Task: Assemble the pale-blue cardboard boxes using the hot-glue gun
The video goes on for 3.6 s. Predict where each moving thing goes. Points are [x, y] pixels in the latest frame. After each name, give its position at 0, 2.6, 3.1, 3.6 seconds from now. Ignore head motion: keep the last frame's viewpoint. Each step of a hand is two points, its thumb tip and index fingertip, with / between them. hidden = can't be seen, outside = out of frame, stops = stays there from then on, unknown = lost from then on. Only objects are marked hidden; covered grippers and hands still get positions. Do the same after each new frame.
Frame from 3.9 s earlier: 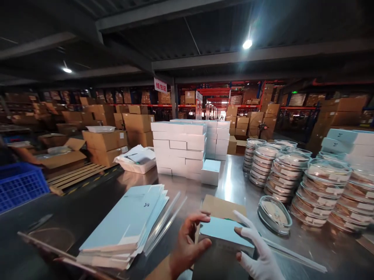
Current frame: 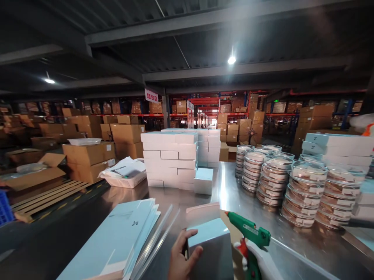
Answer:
pale-blue cardboard box: [209, 245] [204, 171] stops
green hot-glue gun: [250, 235] [240, 247] stops
stack of round clear-lidded containers: hidden [264, 184] [262, 187] [260, 191]
right hand: [244, 236]/[241, 249] [246, 160]/[248, 156] unknown

